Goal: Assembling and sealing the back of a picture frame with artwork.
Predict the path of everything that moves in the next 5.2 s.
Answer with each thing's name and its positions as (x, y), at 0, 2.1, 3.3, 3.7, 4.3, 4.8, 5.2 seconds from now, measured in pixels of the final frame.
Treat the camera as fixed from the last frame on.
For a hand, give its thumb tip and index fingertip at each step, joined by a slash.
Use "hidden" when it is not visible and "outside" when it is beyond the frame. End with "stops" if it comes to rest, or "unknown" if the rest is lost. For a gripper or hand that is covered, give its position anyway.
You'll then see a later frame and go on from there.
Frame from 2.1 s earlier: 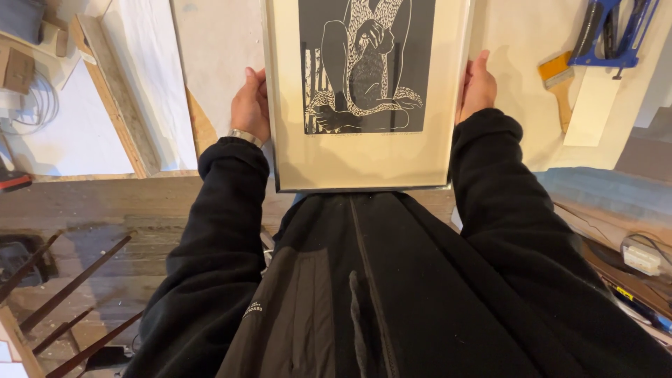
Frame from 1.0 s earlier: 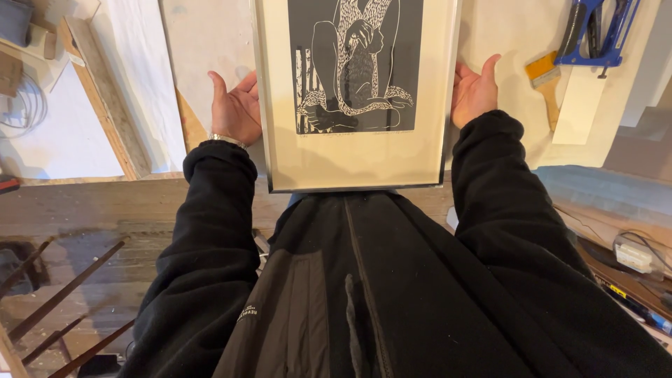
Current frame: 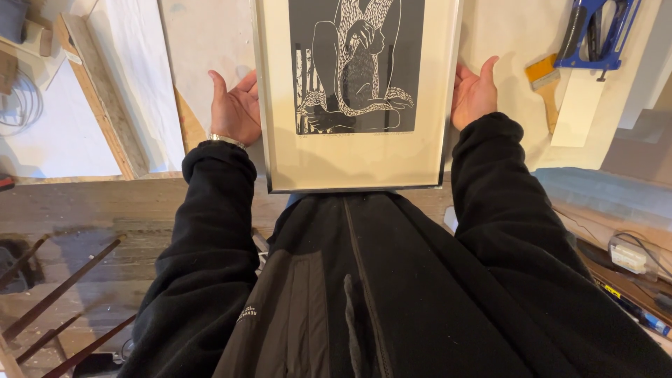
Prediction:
picture frame with black-and-white print: (355, 90) hidden hidden hidden (380, 40) (376, 41) (377, 34)
left hand: (208, 72)/(270, 68) (292, 47)/(273, 15) (333, 175)/(339, 155) (323, 168)/(326, 156) (320, 183)/(319, 177) (272, 143)/(253, 122) (265, 143)/(246, 114)

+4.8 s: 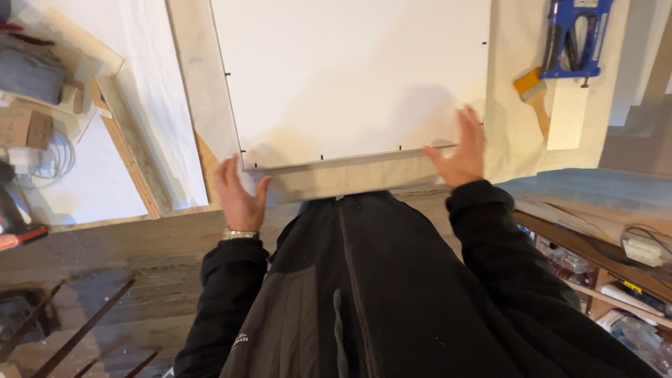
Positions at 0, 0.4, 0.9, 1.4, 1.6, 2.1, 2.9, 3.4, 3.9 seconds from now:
picture frame with black-and-white print: (357, 76) (357, 68) (359, 67) (355, 59) stops
wooden brush with yellow bristles: (534, 98) (534, 98) (534, 98) (539, 103) (531, 107) (530, 83) (287, 138) (38, 10) (49, 23)
left hand: (268, 179)/(248, 162) (262, 179)/(241, 155) (264, 167)/(242, 147) (259, 166)/(241, 146) (259, 166)/(241, 147) (258, 171)/(238, 152) (294, 151)/(295, 136) (61, 44)/(3, 1) (166, 64)/(124, 32)
right hand: (422, 153)/(451, 116) (468, 150)/(490, 133) (469, 139)/(491, 124) (530, 127)/(554, 112) (528, 130)/(549, 112) (527, 97)/(528, 99) (306, 185)/(301, 170) (335, 178)/(337, 169) (464, 112)/(468, 110)

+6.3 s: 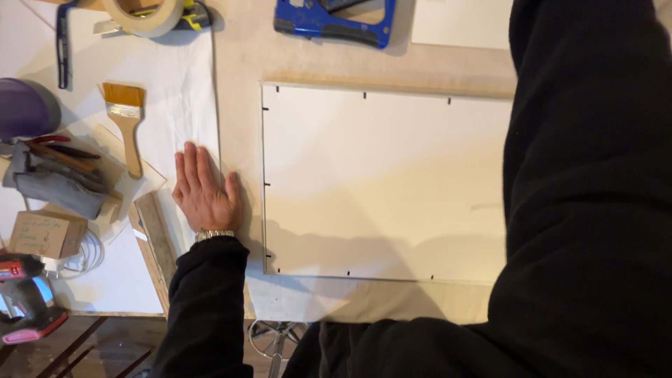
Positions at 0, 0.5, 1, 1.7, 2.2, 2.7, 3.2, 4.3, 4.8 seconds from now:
picture frame with black-and-white print: (404, 184) (404, 184) (393, 191) (381, 229) (394, 232) stops
roll of brown paper tape: hidden (579, 219) (543, 233) (530, 256) (369, 318) (338, 343) (329, 319) (359, 297) (361, 295)
left hand: (231, 175)/(199, 148) (221, 173)/(188, 147) (246, 242)/(236, 221) (244, 273)/(238, 252) (319, 343)/(301, 309) (319, 336)/(322, 290) (320, 338)/(322, 297) (278, 279)/(263, 260) (278, 281)/(277, 279)

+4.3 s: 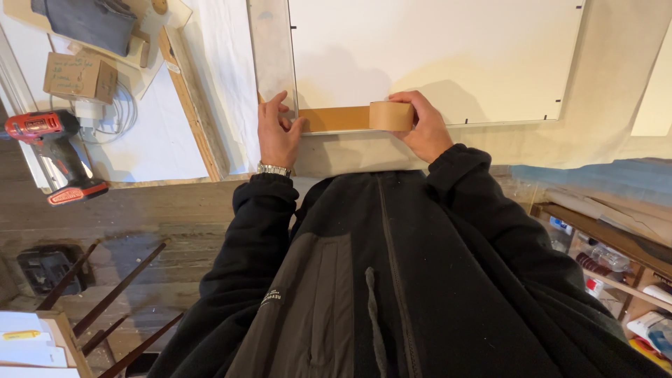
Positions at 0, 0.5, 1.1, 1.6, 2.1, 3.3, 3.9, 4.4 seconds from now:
roll of brown paper tape: (391, 117) (393, 117) (463, 106) (622, 98) (625, 100) (614, 113) stops
strip of brown paper tape: (334, 119) (335, 117) (368, 111) (439, 109) (433, 109) (368, 113) (366, 110) (514, 111)
left hand: (302, 121)/(286, 93) (302, 119)/(301, 115) (303, 116)/(303, 111) (297, 116)/(296, 113) (286, 114)/(280, 112) (319, 112)/(304, 101) (325, 109)/(310, 97) (322, 116)/(308, 104)
right hand: (386, 129)/(391, 102) (392, 130)/(395, 102) (455, 121)/(462, 96) (594, 112)/(612, 87) (600, 115)/(611, 90) outside outside outside

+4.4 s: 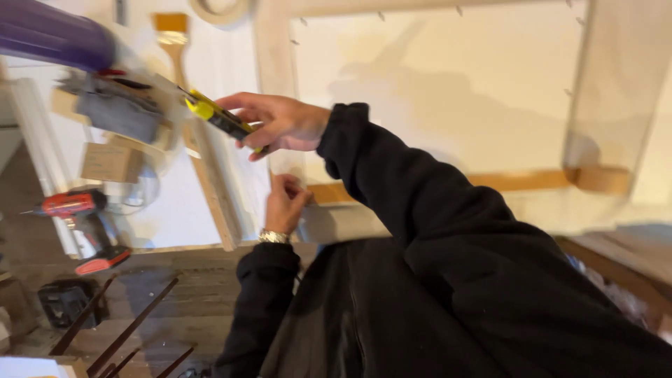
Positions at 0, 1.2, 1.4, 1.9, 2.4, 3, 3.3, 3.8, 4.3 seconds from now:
yellow and black utility knife: (218, 117) (504, 260) (507, 261) (569, 256) (601, 241) (582, 228) (581, 226) stops
strip of brown paper tape: (494, 182) (464, 197) (339, 226) (494, 193) (494, 199) (386, 175) (391, 173) stops
left hand: (310, 194)/(296, 183) (490, 182)/(487, 178) (510, 184)/(514, 179) (504, 185)/(514, 181) (509, 189)/(520, 185) stops
right hand: (245, 141)/(214, 109) (474, 241)/(484, 233) (474, 243)/(479, 225) (516, 257)/(530, 260) (534, 246)/(551, 221) (526, 243)/(535, 213) (524, 245)/(533, 213) (522, 245)/(531, 214) (521, 249)/(530, 218)

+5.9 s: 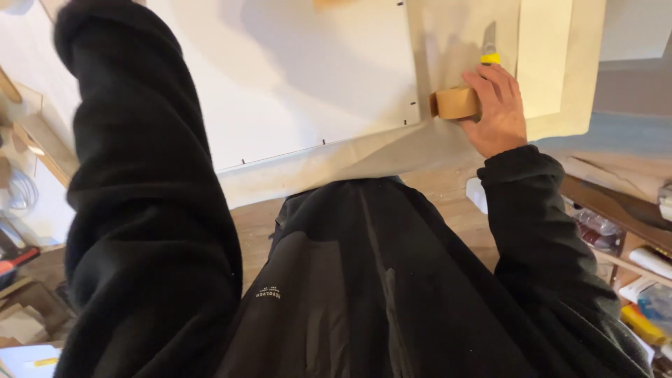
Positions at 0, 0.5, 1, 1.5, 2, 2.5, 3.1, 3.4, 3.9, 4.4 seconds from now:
roll of brown paper tape: (457, 103) (370, 109) (240, 146) (233, 142) (230, 138) (229, 137) (399, 104) (464, 91) (465, 97) (469, 91)
yellow and black utility knife: (490, 55) (468, 107) stops
right hand: (461, 117)/(467, 77) (363, 125)/(381, 94) (237, 163)/(231, 135) (228, 156)/(222, 130) (223, 154)/(218, 128) (222, 153)/(218, 127) (396, 120)/(395, 93) (462, 103)/(468, 76) (464, 107)/(473, 84) (463, 101)/(473, 79)

